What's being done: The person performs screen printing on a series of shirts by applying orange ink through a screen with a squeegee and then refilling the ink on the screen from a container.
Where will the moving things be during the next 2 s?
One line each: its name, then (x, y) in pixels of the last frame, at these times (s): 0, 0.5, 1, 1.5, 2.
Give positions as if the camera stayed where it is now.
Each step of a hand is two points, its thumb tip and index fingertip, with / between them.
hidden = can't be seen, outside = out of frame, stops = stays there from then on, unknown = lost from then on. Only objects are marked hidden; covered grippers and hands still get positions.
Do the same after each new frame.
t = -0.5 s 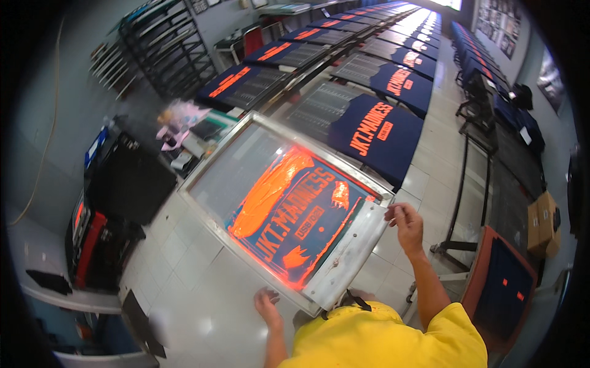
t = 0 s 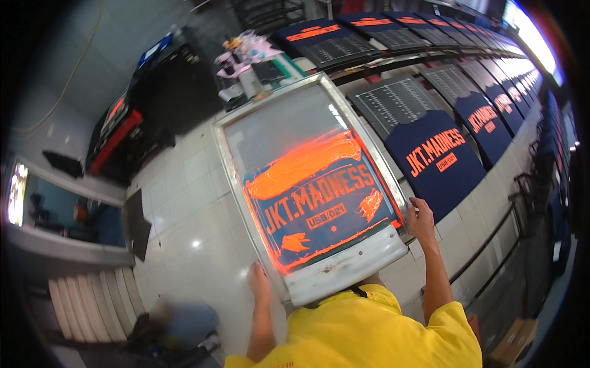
metal-framed printing screen with orange ink: (307, 184) (321, 182) (327, 195) (346, 216) (349, 218)
left hand: (257, 262)/(265, 262) (262, 266)/(269, 273) (267, 283)/(275, 287) (281, 295)/(288, 303) (285, 297)/(292, 298)
right hand: (412, 204)/(412, 198) (414, 195)/(410, 189) (425, 203)/(421, 197) (436, 219)/(432, 214) (435, 219)/(431, 213)

